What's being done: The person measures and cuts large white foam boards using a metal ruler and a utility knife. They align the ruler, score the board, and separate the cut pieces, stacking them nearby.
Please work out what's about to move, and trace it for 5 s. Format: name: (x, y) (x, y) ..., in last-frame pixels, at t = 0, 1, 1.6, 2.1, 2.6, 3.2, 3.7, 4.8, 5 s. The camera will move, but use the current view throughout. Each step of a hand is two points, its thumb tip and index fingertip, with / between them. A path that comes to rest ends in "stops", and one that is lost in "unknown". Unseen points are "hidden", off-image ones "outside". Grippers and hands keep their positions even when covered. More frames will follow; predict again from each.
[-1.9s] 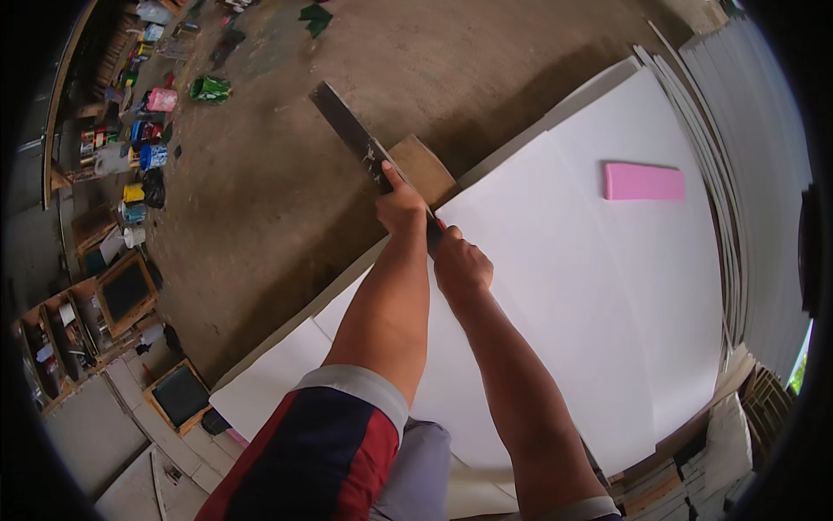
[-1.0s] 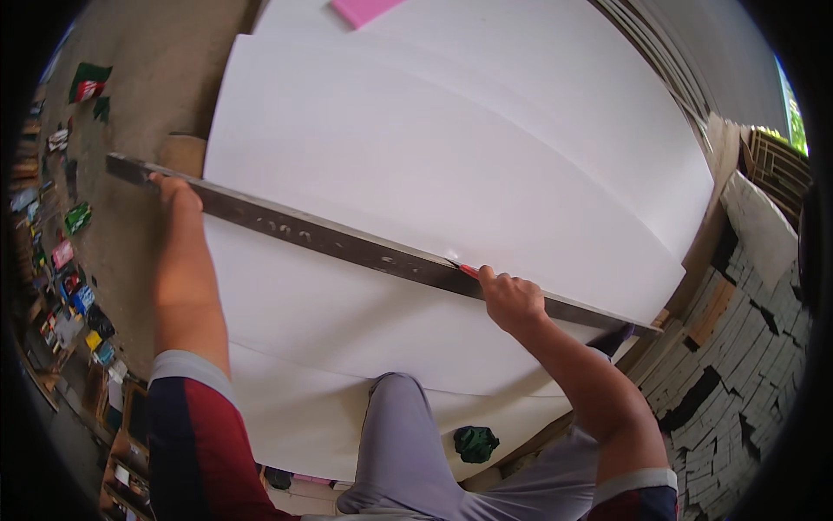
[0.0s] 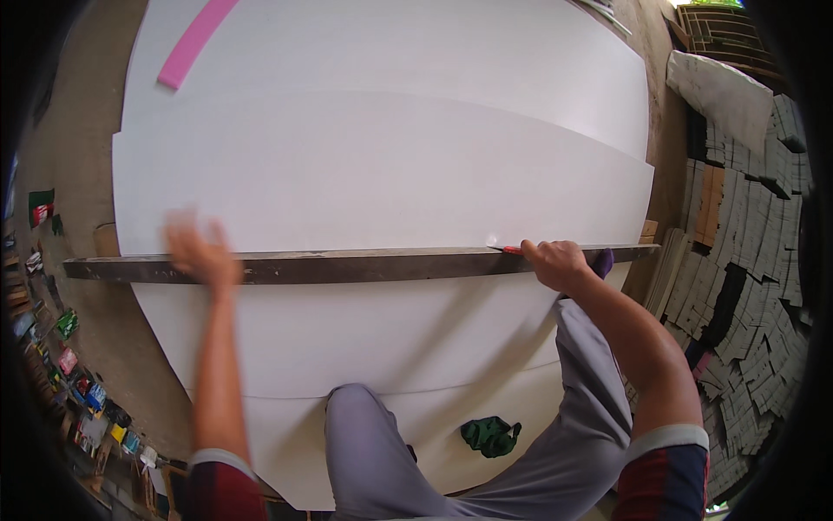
long dark metal ruler: (364, 266) (413, 275) (434, 280) (466, 280) (459, 283) (400, 270) (393, 274) (345, 306) (354, 271)
red utility knife: (515, 250) (492, 257) (572, 256) (615, 253) (644, 250) (573, 217) (455, 222) (448, 263) (437, 222)
left hand: (215, 219)/(191, 204) (375, 230)/(349, 199) (354, 233)/(330, 203) (339, 233)/(318, 202) (332, 233)/(310, 202) (377, 227)/(347, 197) (385, 229)/(355, 198) (387, 262)/(352, 240) (374, 228)/(337, 210)
right hand: (542, 259)/(537, 252) (519, 264)/(515, 257) (591, 259)/(591, 255) (630, 258)/(627, 253) (655, 256)/(653, 252) (576, 222)/(581, 223) (466, 227)/(467, 224) (454, 272)/(459, 266) (439, 230)/(447, 222)

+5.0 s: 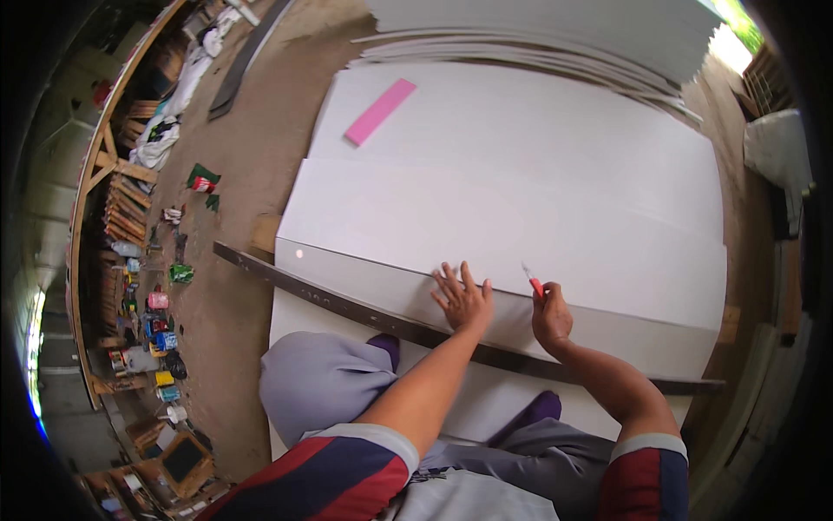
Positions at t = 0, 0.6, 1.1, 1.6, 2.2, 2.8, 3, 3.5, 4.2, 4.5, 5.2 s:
red utility knife: (538, 287) (370, 202) (273, 229) (281, 236) (427, 265) (570, 295) (591, 303) (660, 318) (717, 333) (722, 336) (745, 337)
wide white foam board: (469, 371) (469, 371) (384, 327) (384, 328) (424, 321) (483, 339) (496, 345) (524, 353) (572, 365) (579, 364) (570, 361)
left hand: (489, 280)/(464, 260) (331, 196)/(321, 194) (307, 245)/(290, 239) (306, 245)/(293, 244) (346, 251)/(332, 254) (492, 316)/(477, 298) (535, 322)/(520, 308) (589, 334)/(575, 318) (608, 336)/(592, 327) stops
right hand: (538, 293)/(546, 289) (414, 216)/(417, 207) (330, 240)/(316, 226) (342, 247)/(325, 237) (483, 290)/(462, 272) (575, 307)/(565, 298) (588, 313)/(579, 305) (646, 326)/(644, 324) (707, 336)/(704, 337) (716, 338)/(712, 339) (735, 344)/(736, 341)

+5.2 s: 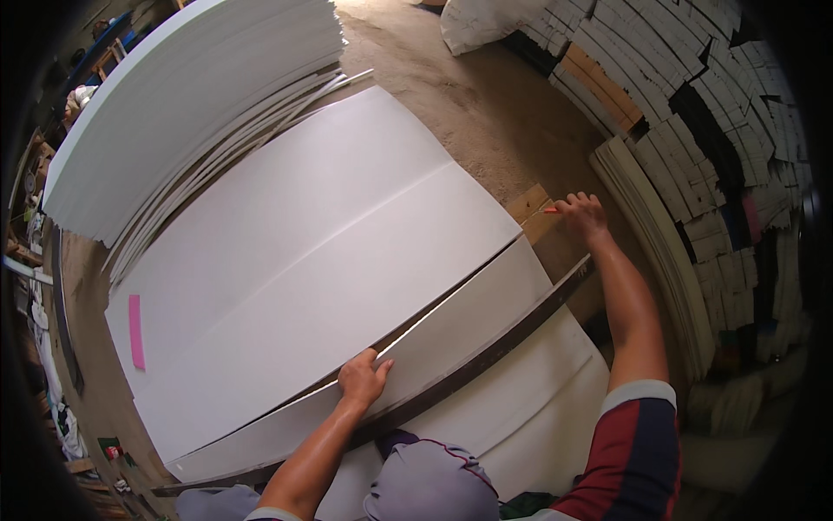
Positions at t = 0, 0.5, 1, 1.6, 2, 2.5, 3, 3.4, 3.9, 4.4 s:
red utility knife: (553, 210) (344, 333) (278, 440) (281, 451) (281, 451) (281, 451) (281, 451) hidden hidden hidden
long white foam board strip: (345, 300) (273, 338) (246, 363) (245, 356) (216, 352) (164, 319) (120, 261) (110, 194) (110, 86) (104, 60)
wide white foam board: (423, 380) (333, 418) stops
left hand: (392, 362)/(375, 362) (296, 389)/(292, 375) (263, 403)/(253, 387) (268, 413)/(239, 377) (221, 400)/(208, 374) (156, 372)/(150, 347) (123, 353)/(113, 330) (93, 298)/(88, 273) (65, 201)/(66, 171) (60, 134)/(64, 114)
right hand: (562, 213)/(561, 209) (389, 317)/(389, 309) (326, 432)/(318, 411) (332, 361)/(307, 345) (305, 327)/(291, 316) (290, 284)/(264, 272) (222, 211)/(188, 199) (214, 123)/(187, 119) (202, 16)/(182, 15) outside

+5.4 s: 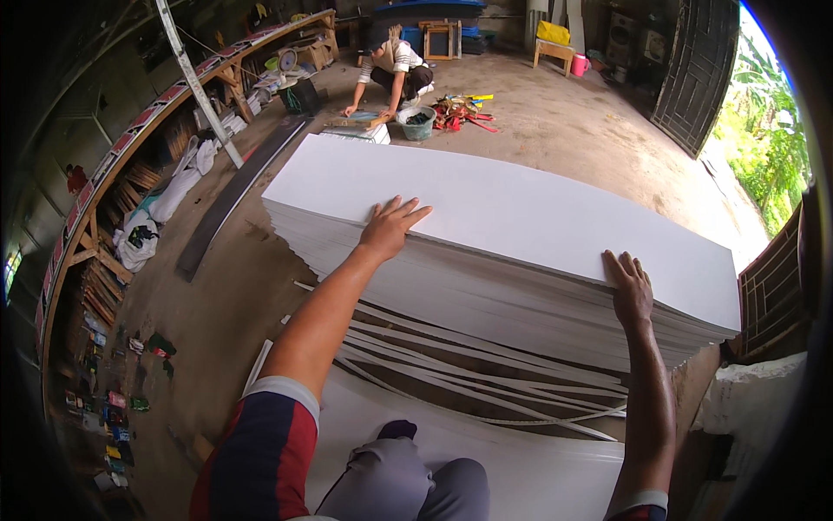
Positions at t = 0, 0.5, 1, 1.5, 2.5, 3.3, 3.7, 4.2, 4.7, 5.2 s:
long white foam board strip: (514, 211) (503, 212) (512, 214) (523, 218) (601, 234) (601, 234) hidden hidden hidden hidden
left hand: (399, 225)/(429, 207) (407, 236)/(427, 209) (412, 243)/(420, 211) (410, 252)/(415, 215) (538, 468)/(573, 462) outside outside outside outside outside
right hand: (624, 281)/(611, 253) (614, 295)/(611, 258) (601, 296)/(609, 257) (595, 298)/(607, 264) (569, 455)/(593, 455) outside outside outside outside outside

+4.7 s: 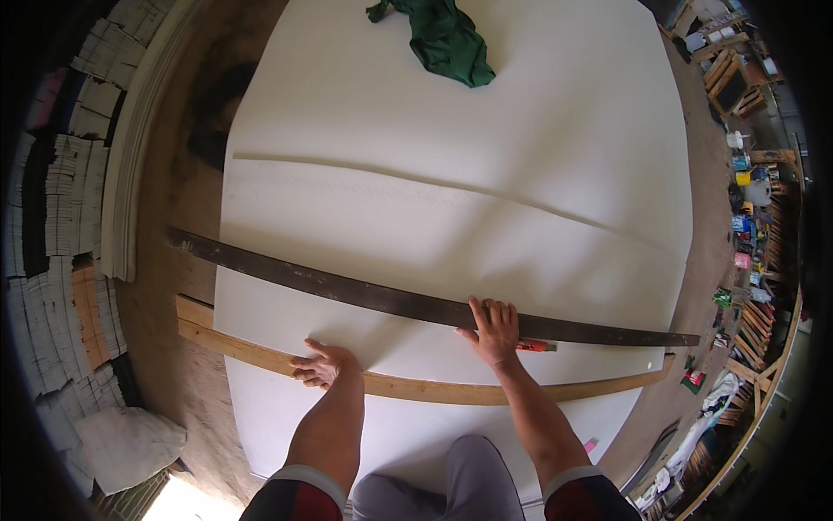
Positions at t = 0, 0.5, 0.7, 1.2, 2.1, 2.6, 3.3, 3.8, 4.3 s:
long dark metal ruler: (429, 309) (442, 196) (439, 154) (437, 156) (501, 161) (501, 161) (480, 161) (478, 227) (486, 100)
wide white foam board: (436, 274) (436, 274) (436, 274) (436, 274) (464, 277) (456, 334) (448, 342) (451, 339) (460, 323)
right hand: (457, 329)/(475, 298) (484, 230)/(493, 192) (481, 187)/(488, 150) (483, 184)/(484, 147) (487, 376)/(498, 353) (468, 425)/(478, 407) (538, 198)/(544, 163) (527, 250)/(532, 219) (519, 399)/(544, 372)

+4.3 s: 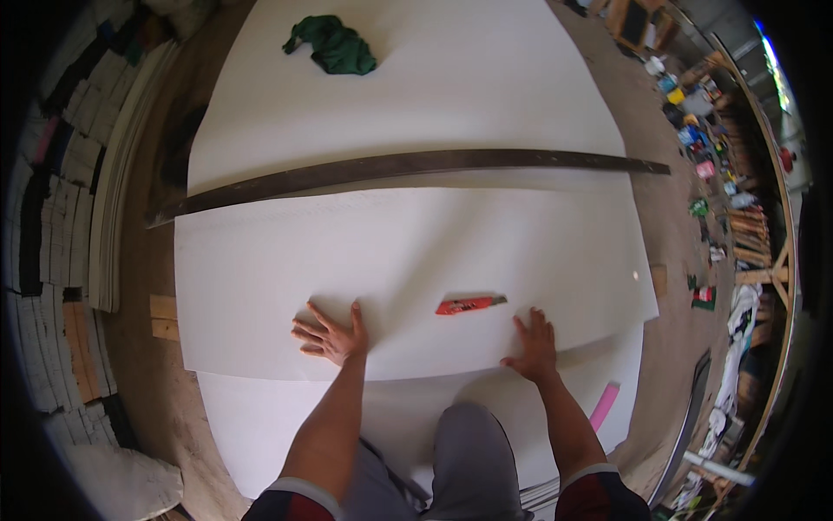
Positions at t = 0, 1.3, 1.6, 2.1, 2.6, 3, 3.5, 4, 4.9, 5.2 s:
wide white foam board: (410, 280) (414, 257) stops
pink rectangular template: (603, 408) (603, 408) (603, 413) (608, 403) (425, 402) (245, 385) (186, 384) (187, 380) (193, 364) (196, 357)
left hand: (356, 307)/(306, 303) (444, 375)/(434, 342) (520, 382)/(517, 359) (540, 393)/(534, 367) (383, 363)/(386, 350) (270, 381)/(270, 371) (231, 394)/(231, 394) (226, 392)/(228, 393) (211, 323)/(200, 311) (195, 323)/(190, 311)
right hand: (503, 351)/(517, 312) (523, 385)/(545, 369) (569, 406)/(591, 405) (555, 378)/(597, 368) (421, 335)/(480, 292) (282, 297)/(291, 268) (211, 329)/(204, 305) (216, 323)/(211, 298) (232, 323)/(223, 301) (311, 324)/(322, 302)

